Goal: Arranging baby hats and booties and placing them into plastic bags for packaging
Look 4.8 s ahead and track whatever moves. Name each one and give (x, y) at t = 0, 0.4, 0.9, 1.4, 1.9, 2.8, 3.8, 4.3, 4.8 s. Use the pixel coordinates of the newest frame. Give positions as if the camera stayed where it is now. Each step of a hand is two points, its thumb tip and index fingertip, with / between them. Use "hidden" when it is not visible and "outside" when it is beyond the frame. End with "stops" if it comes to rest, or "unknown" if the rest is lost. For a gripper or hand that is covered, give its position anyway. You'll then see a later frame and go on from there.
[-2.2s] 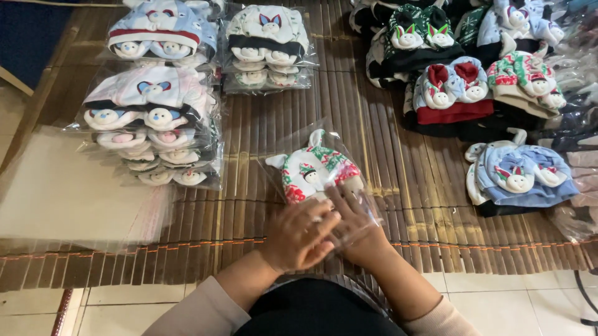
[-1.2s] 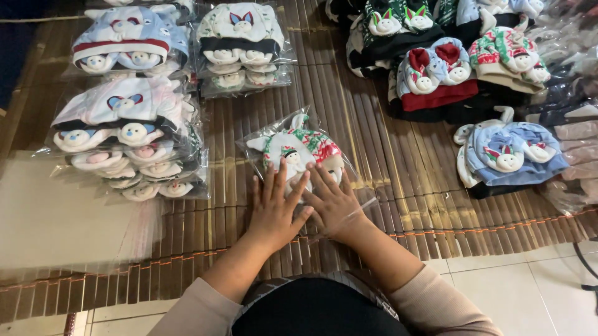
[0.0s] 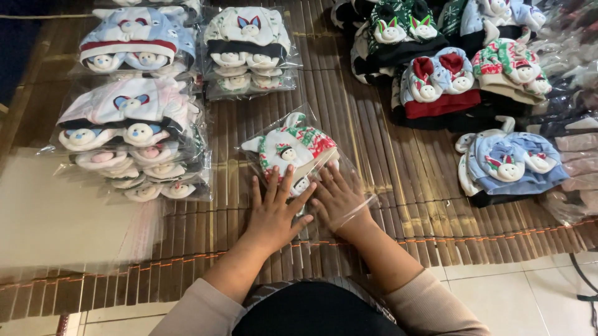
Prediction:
red-green patterned baby hat set in clear plastic bag: (297, 157) (299, 163) (299, 164) (294, 160) (293, 160) (299, 169) (301, 173) (310, 178) (309, 180)
left hand: (311, 216)/(314, 184) (294, 222)/(302, 186) (300, 169)/(284, 137) (300, 179)/(281, 139) (299, 179)/(279, 141) (257, 202)/(246, 187) (269, 209)/(253, 185) (264, 186)/(245, 156) (269, 194)/(244, 153)
right hand: (313, 202)/(311, 176) (345, 254)/(336, 240) (312, 156)/(310, 136) (301, 163)/(302, 139) (303, 163)/(302, 139) (344, 195)/(349, 190) (344, 201)/(345, 199) (368, 183)/(367, 182) (364, 191)/(362, 181)

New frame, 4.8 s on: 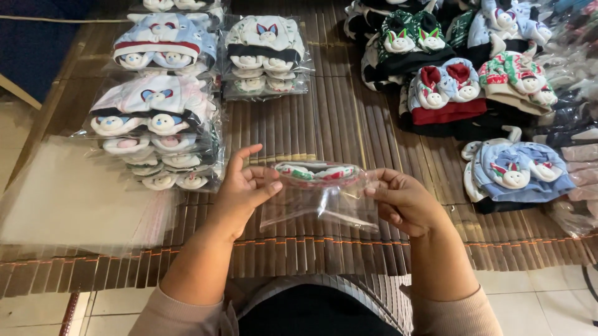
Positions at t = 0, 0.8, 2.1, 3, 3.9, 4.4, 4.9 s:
red-green patterned baby hat set in clear plastic bag: (319, 175) (318, 159) (313, 161) (318, 173) (321, 172) (321, 173) (319, 177)
left hand: (280, 186)/(259, 147) (274, 177)/(283, 165) (280, 209)/(281, 176) (312, 174)/(310, 153) (322, 173)/(314, 147) (321, 173)/(313, 147) (317, 171)/(309, 149)
right hand: (370, 189)/(369, 180) (365, 182)/(368, 179) (346, 165)/(355, 157) (322, 170)/(324, 147) (321, 176)/(335, 148) (321, 176)/(334, 150) (319, 173)/(330, 151)

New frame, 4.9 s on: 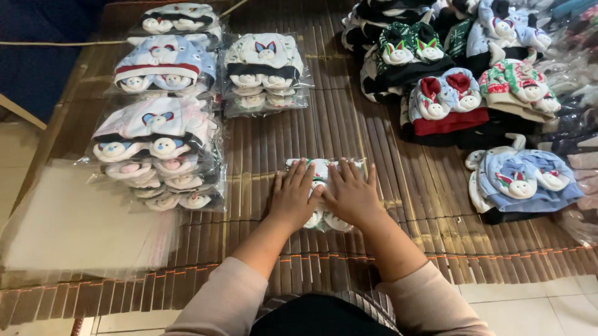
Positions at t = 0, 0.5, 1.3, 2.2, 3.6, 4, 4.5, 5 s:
red-green patterned baby hat set in clear plastic bag: (322, 192) (322, 189) (320, 193) (328, 194) (268, 55) (262, 50) stops
left hand: (320, 187)/(312, 163) (327, 184)/(313, 156) (309, 173)/(296, 154) (305, 194)/(296, 166) (288, 60)/(277, 38) (289, 47)/(275, 19) (338, 208)/(341, 168) (292, 219)/(293, 192)
right hand: (322, 189)/(333, 165) (324, 186)/(325, 158) (315, 206)/(320, 165) (328, 256)/(325, 218) (342, 250)/(342, 214) (345, 250)/(344, 213) (377, 232)/(374, 203) (526, 211)/(516, 168)

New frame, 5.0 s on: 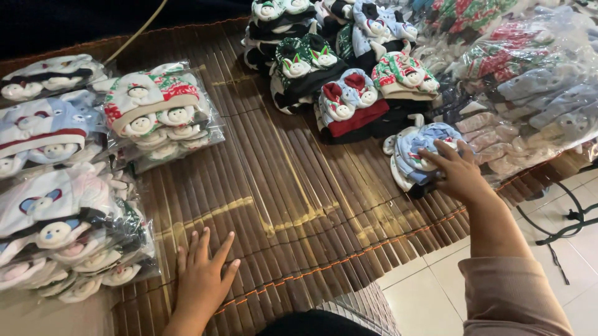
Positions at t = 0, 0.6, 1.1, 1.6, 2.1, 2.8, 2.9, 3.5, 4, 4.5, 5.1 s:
light blue baby hat with ears: (426, 152) (430, 127) (299, 157) (261, 223) (266, 223) (266, 223) (266, 223) (270, 223) (264, 194) (265, 215) (273, 210)
light blue bunny bootie: (420, 155) (422, 119) (292, 154) (250, 242) (256, 238) (214, 237) stops
light blue bunny bootie: (446, 144) (441, 119) (309, 148) (276, 223) (282, 221) (332, 183) (327, 184) (320, 199) (320, 199) (320, 199) (327, 190)
left hand: (238, 263)/(231, 234) (236, 263)/(229, 235) (237, 262)/(231, 235) (238, 269)/(224, 233) (261, 265)/(260, 242) (218, 264)/(216, 242) (223, 266)/(218, 239) (248, 245)/(251, 239) (217, 199)/(223, 189) (250, 243)/(259, 219) (272, 224)/(276, 213)
right hand: (441, 185)/(422, 151) (453, 138)/(450, 121) (321, 179)/(321, 152) (265, 261)/(263, 230) (291, 250)/(280, 229) (334, 196)/(337, 190) (326, 211)/(328, 199) (308, 233)/(297, 221) (309, 185)/(289, 175) (310, 230)/(286, 213) (335, 212)/(321, 197)

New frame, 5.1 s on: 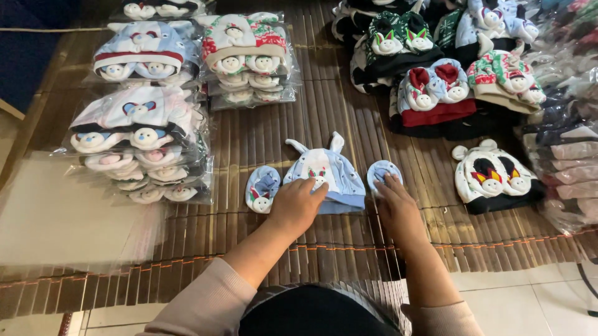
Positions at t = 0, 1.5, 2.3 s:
light blue bunny bootie: (263, 189) (262, 193) (366, 169)
light blue bunny bootie: (384, 177) (346, 210) (346, 210)
left hand: (320, 194)/(327, 184) (282, 210)/(283, 189) (321, 209)/(319, 199)
right hand: (385, 201)/(375, 182) (269, 219)/(265, 193) (361, 185)/(365, 165)

